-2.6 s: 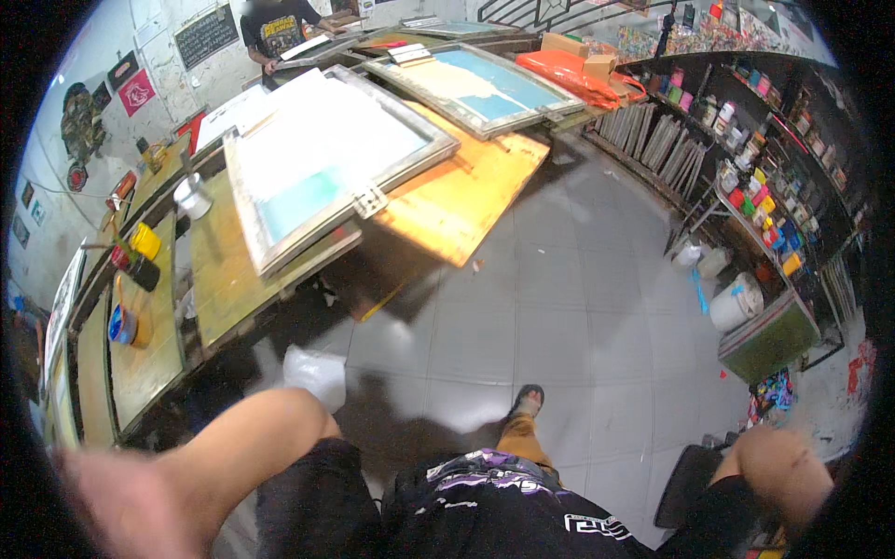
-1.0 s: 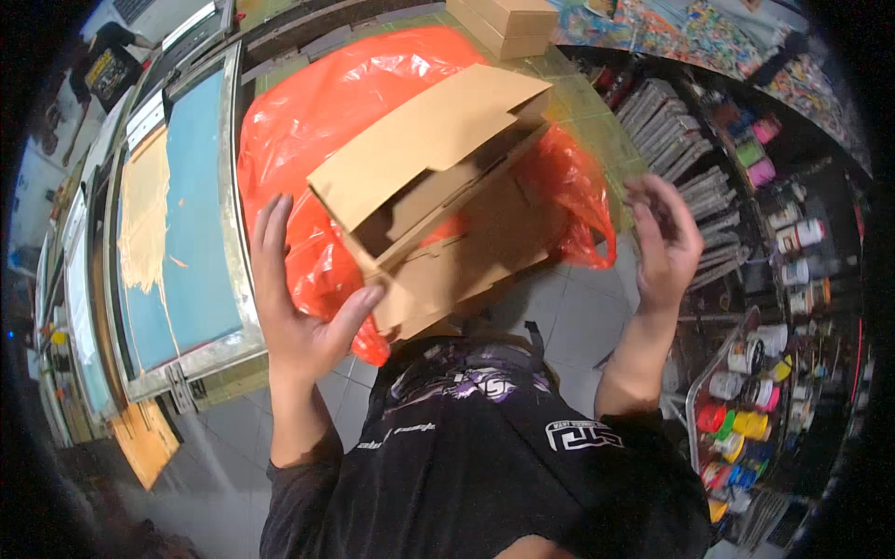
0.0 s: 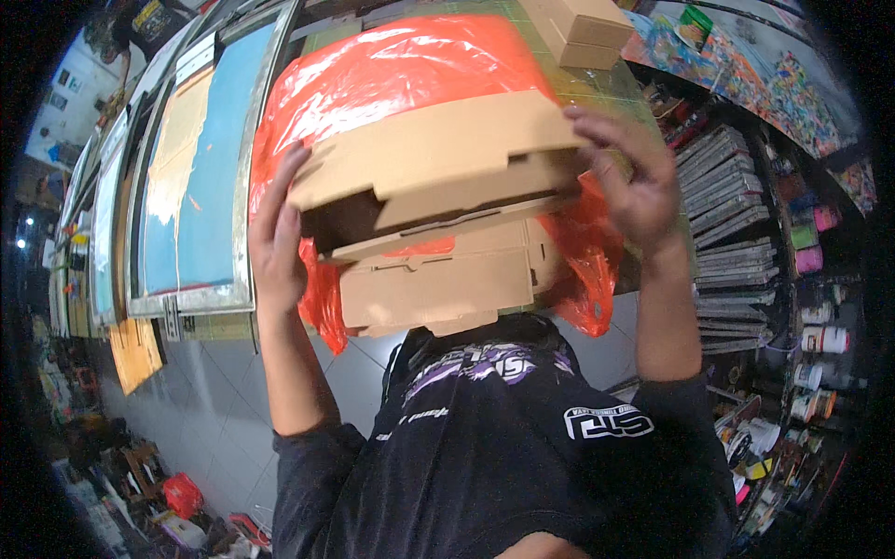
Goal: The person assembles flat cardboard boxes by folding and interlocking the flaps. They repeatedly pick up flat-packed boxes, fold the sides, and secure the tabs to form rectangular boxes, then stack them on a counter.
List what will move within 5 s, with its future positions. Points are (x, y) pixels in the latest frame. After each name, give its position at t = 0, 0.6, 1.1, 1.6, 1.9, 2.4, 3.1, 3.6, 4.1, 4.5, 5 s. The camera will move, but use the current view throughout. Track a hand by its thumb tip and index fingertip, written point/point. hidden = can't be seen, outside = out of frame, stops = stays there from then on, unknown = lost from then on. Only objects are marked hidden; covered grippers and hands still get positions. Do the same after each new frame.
brown cardboard box: (436, 179) (439, 173) (443, 187) (454, 178) (436, 193) (456, 166) (475, 214) (468, 194) (465, 197) (475, 205) (455, 202)
left hand: (290, 198)/(302, 149) (235, 116)/(284, 107) (243, 138)/(287, 128) (270, 161)/(328, 144) (252, 174)/(308, 149) (266, 156)/(323, 135) (312, 200)/(372, 141) (344, 181)/(331, 136) (279, 240)/(339, 164) (372, 250)/(367, 198) (440, 276)/(378, 200)
right hand: (581, 148)/(574, 122) (573, 33)/(543, 35) (573, 184)/(538, 103) (409, 218)/(371, 192) (453, 207)/(419, 171) (620, 130)/(650, 73) (671, 188)/(594, 125) (612, 156)/(595, 97) (641, 177)/(589, 132) (595, 193)/(587, 154) (521, 256)/(524, 195)

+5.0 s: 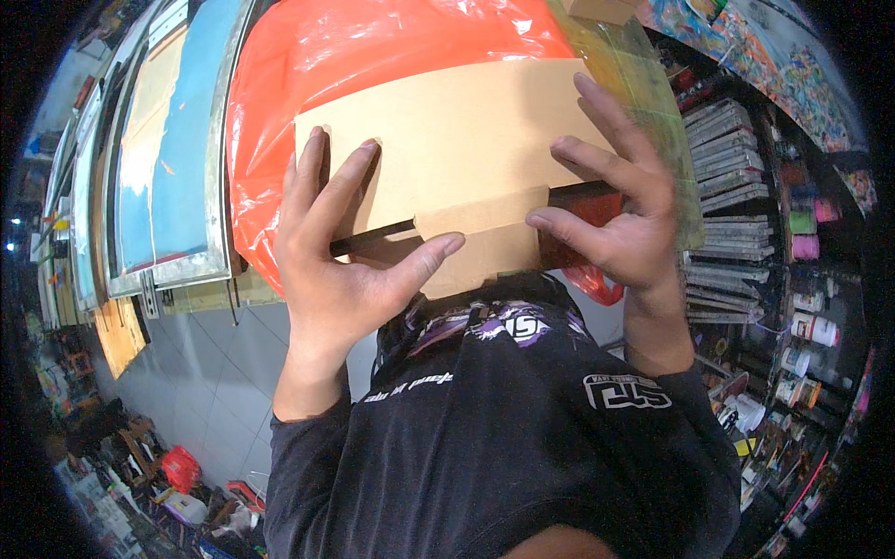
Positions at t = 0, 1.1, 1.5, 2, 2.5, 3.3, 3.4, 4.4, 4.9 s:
brown cardboard box: (454, 151) (456, 147) (458, 143) (454, 146) (457, 148) (502, 159) (506, 155) outside outside
left hand: (442, 239)/(366, 147) (422, 222)/(402, 174) (427, 226)/(434, 209) (425, 226)/(433, 213) (391, 255)/(297, 182) (371, 217)/(280, 118) (376, 216)/(272, 112) (324, 218)/(206, 162) (283, 239)/(189, 197)
right hand: (539, 218)/(551, 146) (545, 206)/(549, 180) (531, 215)/(532, 198) (533, 212)/(522, 203) (607, 179)/(632, 125) (631, 220)/(669, 107) (638, 213)/(679, 106) outside outside

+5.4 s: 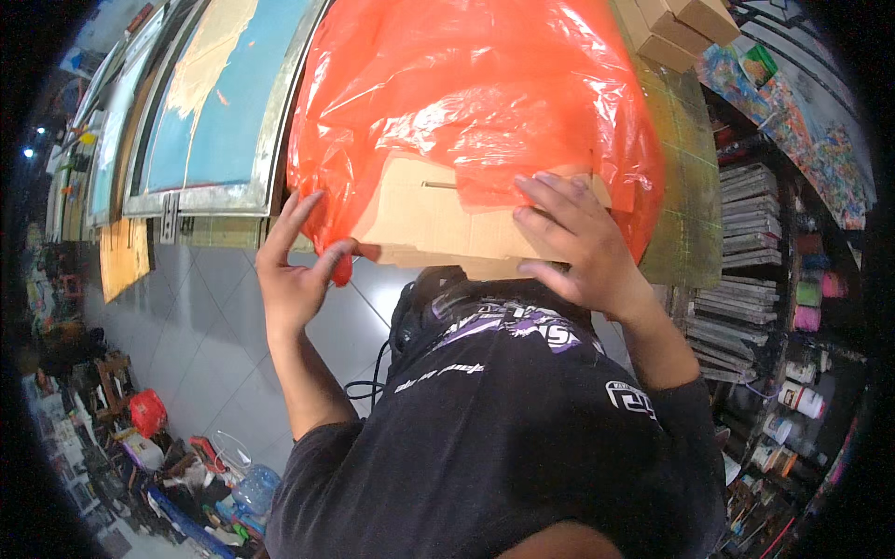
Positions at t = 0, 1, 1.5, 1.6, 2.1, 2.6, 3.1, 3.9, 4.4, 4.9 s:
brown cardboard box: (454, 217) (423, 254) (428, 282) (412, 311) (386, 324) (391, 293) (404, 338) (363, 482) (425, 46) (433, 99)
left hand: (346, 236)/(316, 188) (268, 303)/(227, 272) (235, 378)/(219, 357) (251, 382)/(232, 357) (276, 231)/(277, 212) (293, 301)/(311, 283) (278, 329)/(295, 323) (286, 445)/(290, 430) (274, 110)/(281, 75) (332, 244)/(340, 169)
right hand: (532, 265)/(524, 212) (508, 284)/(509, 255) (584, 364)/(579, 349) (561, 392)/(555, 381) (480, 416)/(475, 417) (507, 381)/(516, 374) (592, 318)/(594, 309) (562, 532)/(601, 505) (653, 108)/(671, 76) (538, 259)/(510, 200)

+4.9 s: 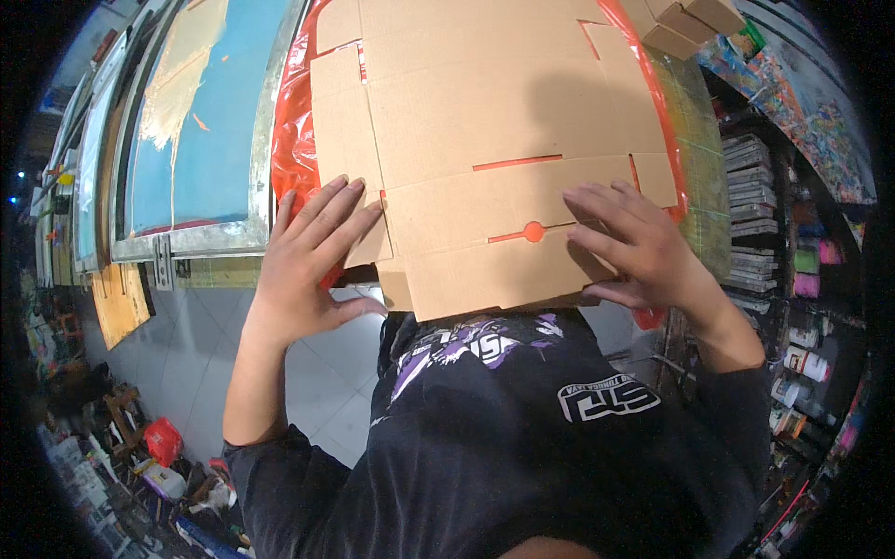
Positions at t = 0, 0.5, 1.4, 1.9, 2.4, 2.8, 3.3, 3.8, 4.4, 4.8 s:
brown cardboard box: (489, 126) (486, 129) (502, 36) (537, 40) (519, 49) (511, 49) (505, 48) (499, 32) (495, 45) (491, 40)
left hand: (374, 295)/(376, 211) (400, 192)/(410, 179) (440, 139)/(426, 73) (454, 135)/(433, 53) (435, 155)/(413, 75) (424, 149)/(416, 94) (433, 152)/(415, 93) (432, 134)/(422, 49) (397, 155)/(413, 62) (431, 135)/(434, 77)
right hand: (596, 285)/(576, 234) (623, 235)/(621, 218) (628, 56)/(614, 41) (686, 128)/(680, 109) (666, 91)/(656, 78) (654, 115)/(651, 97) (650, 110)/(643, 91) (619, 124)/(625, 69) (624, 144)/(615, 69) (616, 138)/(595, 76)

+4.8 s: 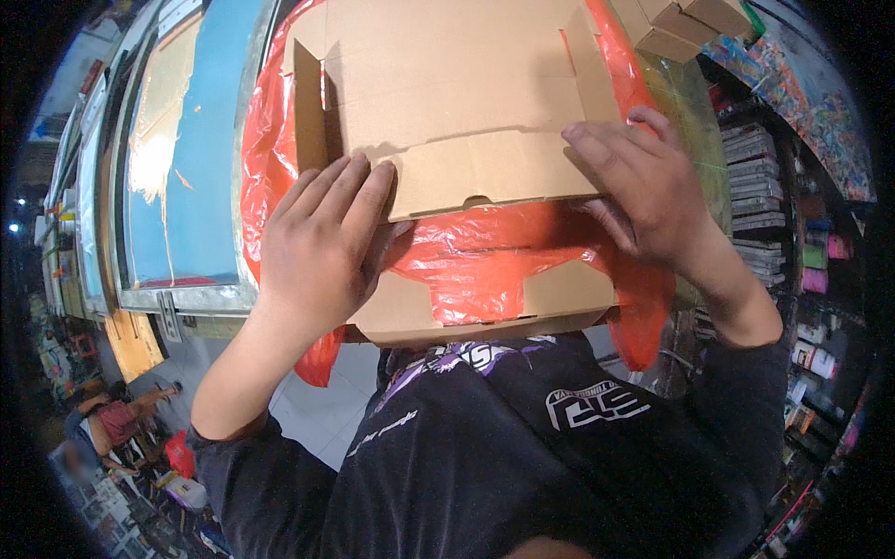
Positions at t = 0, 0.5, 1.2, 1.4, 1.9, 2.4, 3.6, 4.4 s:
brown cardboard box: (454, 91) (446, 186) (427, 210) (445, 228) (447, 212) (458, 216) (471, 189) (469, 183)
left hand: (391, 228)/(383, 171) (426, 356)/(438, 282) (385, 376)/(371, 319) (231, 244)/(226, 211) (324, 245)/(321, 204) (325, 247)/(341, 218) (357, 77)/(332, 49) (382, 44)/(356, 32)
right hand: (592, 210)/(569, 144) (570, 316)/(537, 281) (549, 342)/(534, 272) (684, 128)/(681, 90) (615, 202)/(608, 148) (620, 198)/(596, 156) (494, 26)/outside (455, 21)/(454, 8)

